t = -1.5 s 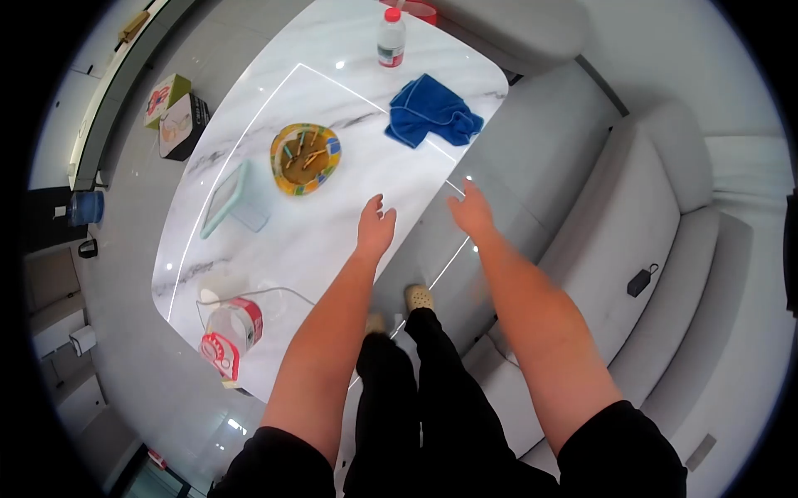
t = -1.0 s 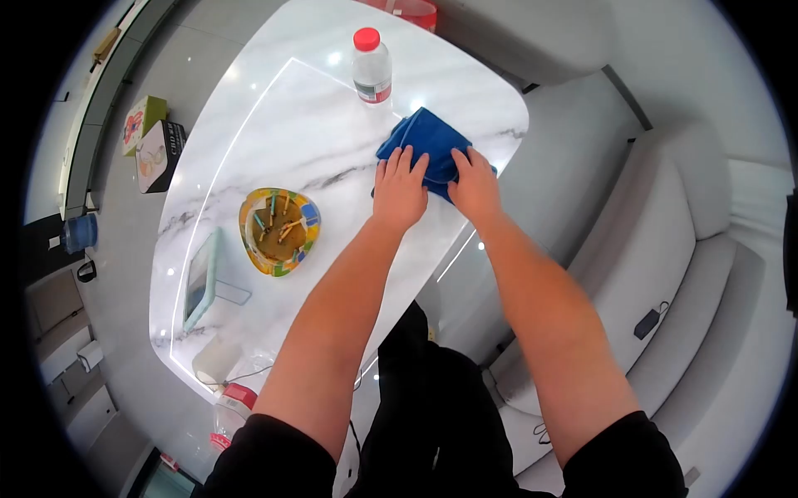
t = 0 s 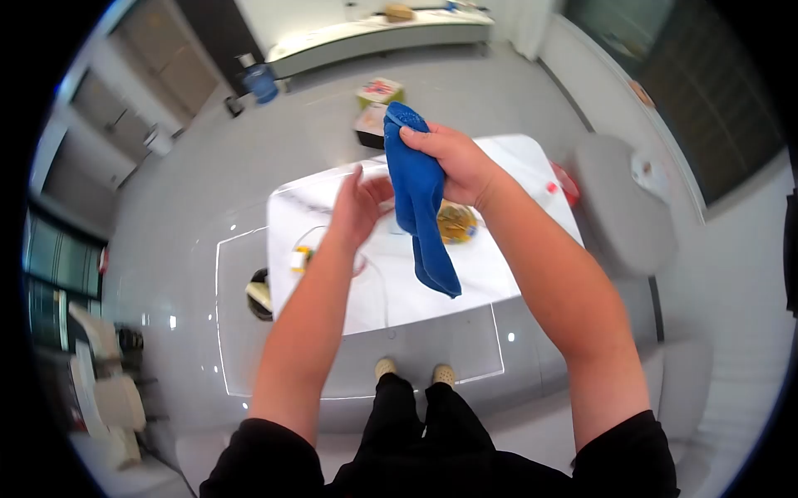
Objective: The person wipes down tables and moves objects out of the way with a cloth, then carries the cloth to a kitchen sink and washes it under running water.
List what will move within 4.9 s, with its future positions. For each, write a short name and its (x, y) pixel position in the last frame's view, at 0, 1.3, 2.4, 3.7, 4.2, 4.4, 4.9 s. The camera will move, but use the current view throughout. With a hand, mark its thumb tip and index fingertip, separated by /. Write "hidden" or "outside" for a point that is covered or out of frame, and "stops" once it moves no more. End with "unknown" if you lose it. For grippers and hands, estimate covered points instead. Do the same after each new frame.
blue cloth: (418, 193) (100, 333) (121, 172) (217, 65) (252, 48) (263, 43) (301, 46)
left hand: (357, 166)/(392, 174) (92, 342)/(94, 340) (112, 171)/(118, 172) (209, 66)/(210, 68) (244, 48)/(245, 51) (254, 42)/(256, 45) (289, 54)/(290, 56)
right hand: (404, 128)/(390, 137) (97, 305)/(101, 306) (122, 149)/(127, 151) (226, 56)/(230, 57) (261, 37)/(265, 38) (274, 33)/(278, 34) (308, 35)/(310, 36)

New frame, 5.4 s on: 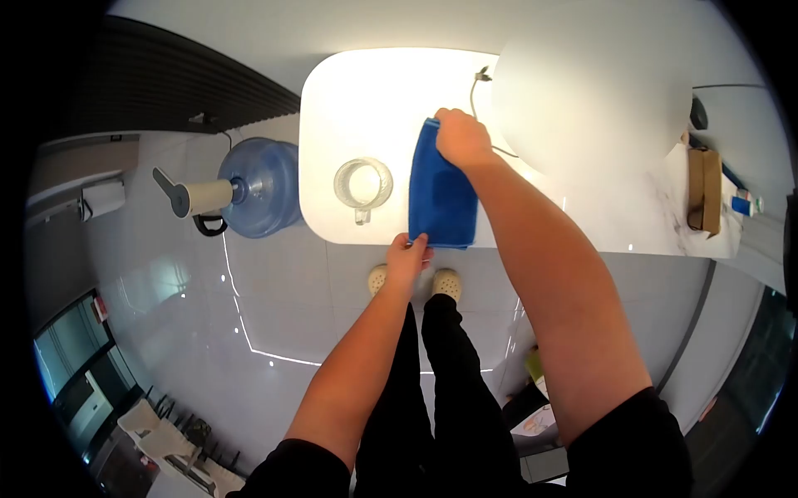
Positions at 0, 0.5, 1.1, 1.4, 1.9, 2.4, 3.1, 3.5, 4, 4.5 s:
blue cloth: (443, 189) (445, 182) (445, 182) (445, 182) (445, 182) (436, 158) (311, 117) (363, 92) (512, 114) (335, 150)
clear glass mug: (363, 186) (361, 184) (561, 179) (612, 196) stops
left hand: (424, 237)/(420, 240) (314, 191)/(336, 180) (544, 157)/(535, 159) (606, 178)/(592, 176) (570, 209)/(571, 179) (453, 195)/(440, 160) (332, 142)/(312, 125) (394, 112)/(373, 84) (525, 146)/(516, 113) (368, 182)/(341, 154)
right hand: (445, 129)/(443, 125) (390, 159)/(385, 168) (592, 173)/(572, 175) (637, 193)/(615, 195) (636, 202)/(646, 190) (418, 158)/(420, 129) (277, 133)/(275, 108) (349, 92)/(354, 62) (498, 110)/(517, 86) (313, 163)/(320, 121)

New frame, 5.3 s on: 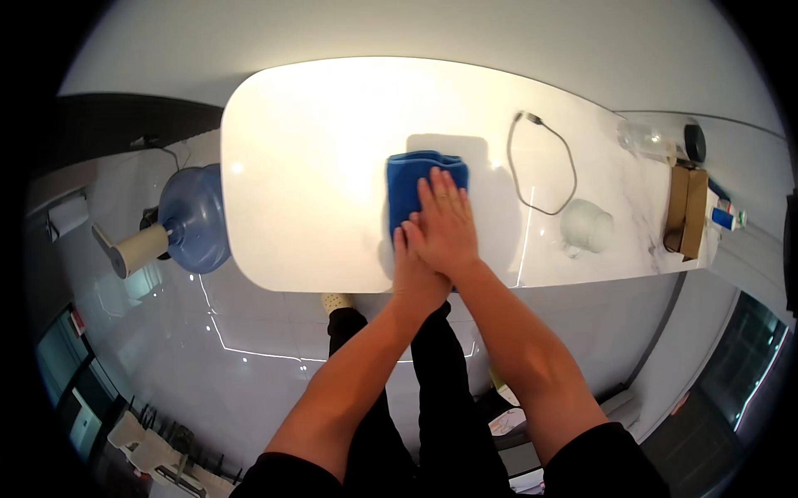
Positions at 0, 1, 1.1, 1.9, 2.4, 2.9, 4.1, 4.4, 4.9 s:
blue cloth: (426, 209) (492, 219) (492, 219) (492, 219) (492, 219) (492, 219) (492, 219) (492, 219) (488, 212)
clear glass mug: (586, 227) (586, 227) (586, 227) (586, 227) (586, 227) (593, 231) (294, 122) (299, 110) (301, 106)
black cable: (542, 163) (545, 165) (545, 163) (299, 111) stops
left hand: (456, 259)/(439, 218) (522, 119)/(509, 112) (518, 114)/(505, 110) (261, 77)/(263, 77) (501, 135)/(505, 128) (608, 208)/(587, 204) (249, 99)/(276, 105) (257, 77)/(280, 90) (497, 254)/(510, 213)
right hand: (411, 221)/(426, 182) (571, 154)/(568, 152) (567, 147)/(565, 146) (339, 79)/(335, 81) (574, 153)/(584, 148) (629, 240)/(602, 233) (276, 126)/(320, 108) (290, 107)/(322, 90) (473, 254)/(499, 226)

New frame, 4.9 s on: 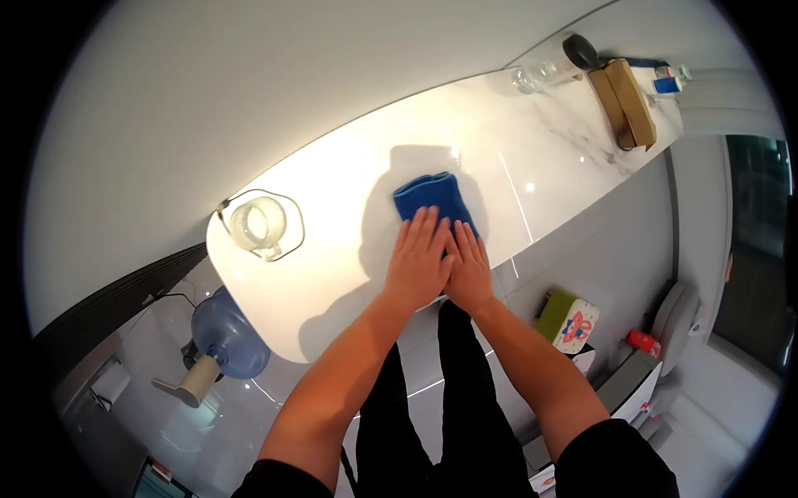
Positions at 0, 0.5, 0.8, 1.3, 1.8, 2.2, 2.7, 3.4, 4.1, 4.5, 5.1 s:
blue cloth: (436, 222) (388, 208) (377, 163) (529, 165) (511, 182) (381, 267) (352, 288) (556, 177) (521, 215) (384, 243) (391, 164)
left hand: (451, 255)/(444, 220) (397, 195)/(391, 163) (391, 151)/(387, 119) (558, 169)/(556, 139) (537, 183)/(530, 153) (397, 266)/(372, 238) (363, 281)/(329, 260) (581, 190)/(579, 159) (545, 224)/(538, 196) (393, 237)/(366, 214) (405, 146)/(370, 122)
right hand: (440, 262)/(447, 230) (390, 247)/(393, 208) (373, 201)/(381, 158) (521, 192)/(541, 167) (496, 210)/(513, 178) (390, 308)/(382, 275) (374, 317)/(357, 293) (554, 202)/(564, 185) (523, 255)/(524, 231) (404, 279)/(388, 255) (406, 200)/(392, 170)

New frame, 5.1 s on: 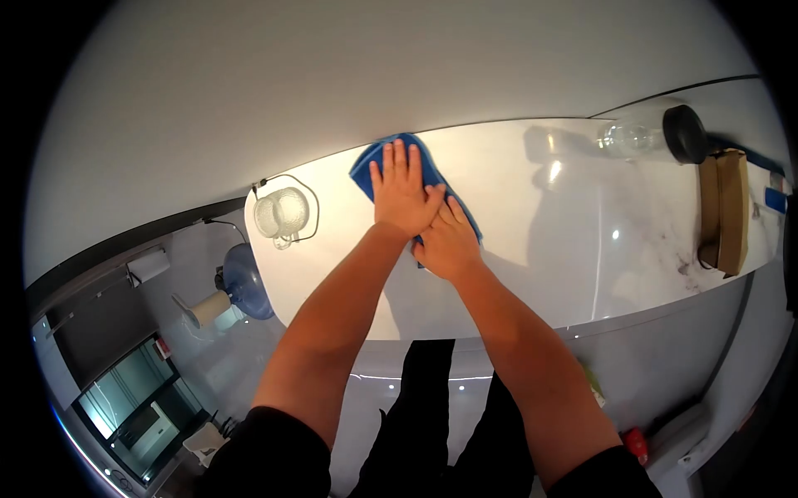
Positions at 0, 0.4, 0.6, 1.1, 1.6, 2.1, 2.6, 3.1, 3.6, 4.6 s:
blue cloth: (418, 197) (556, 195) (589, 204) (594, 216) stops
clear bottle with black lid: (650, 137) (650, 137) (650, 137) (662, 136) (639, 136) (318, 176) (309, 177) (315, 179) stops
small filled paper cup: (668, 145) (668, 145) (668, 145) (668, 145) (668, 145) (668, 145) (668, 145) (668, 145) (668, 145) (454, 167)
left hand: (436, 183)/(406, 146) (585, 201)/(576, 152) (616, 215)/(614, 168) (655, 131)/(644, 117) (614, 127)/(612, 113) (287, 193)/(307, 164) (279, 190)/(302, 166) (503, 223)/(500, 201) (675, 129)/(649, 131) (422, 151)/(450, 148)

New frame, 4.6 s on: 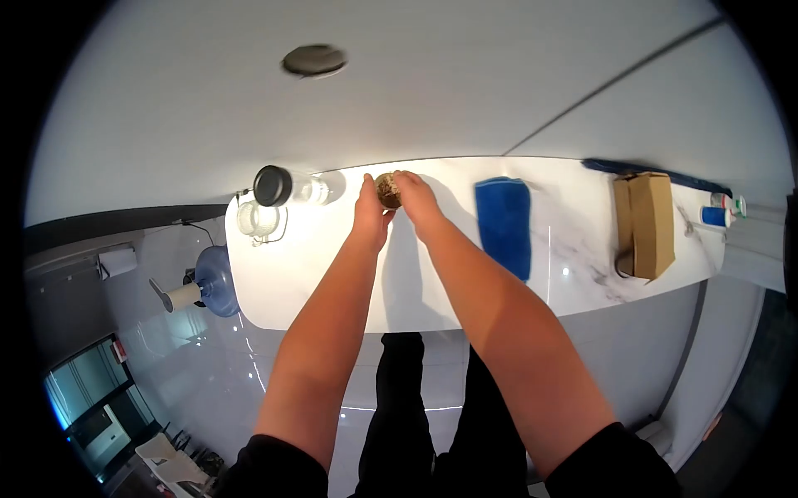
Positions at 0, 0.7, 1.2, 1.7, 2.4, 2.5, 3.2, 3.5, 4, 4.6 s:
small filled paper cup: (389, 190) (357, 187) stops
brown cardboard box: (645, 224) (645, 224) (645, 224) (650, 225) (650, 226) (645, 228) (467, 278) (341, 289) (327, 271) (351, 268)
left hand: (366, 177)/(387, 177) (410, 210)/(413, 210) (636, 186)/(617, 183) (653, 182)/(638, 176) (648, 184)/(630, 169) (644, 185)/(628, 173) (386, 296)/(375, 282) (290, 316)/(289, 307) (285, 296)/(286, 289) (471, 322)/(467, 305)
right hand: (396, 171)/(395, 173) (453, 177)/(457, 179) (665, 264)/(663, 263) (664, 260)/(647, 267) (658, 262)/(645, 262) (655, 263)/(643, 261) (514, 316)/(521, 295) (392, 300)/(414, 276) (370, 274)/(395, 257) (493, 288)/(503, 260)

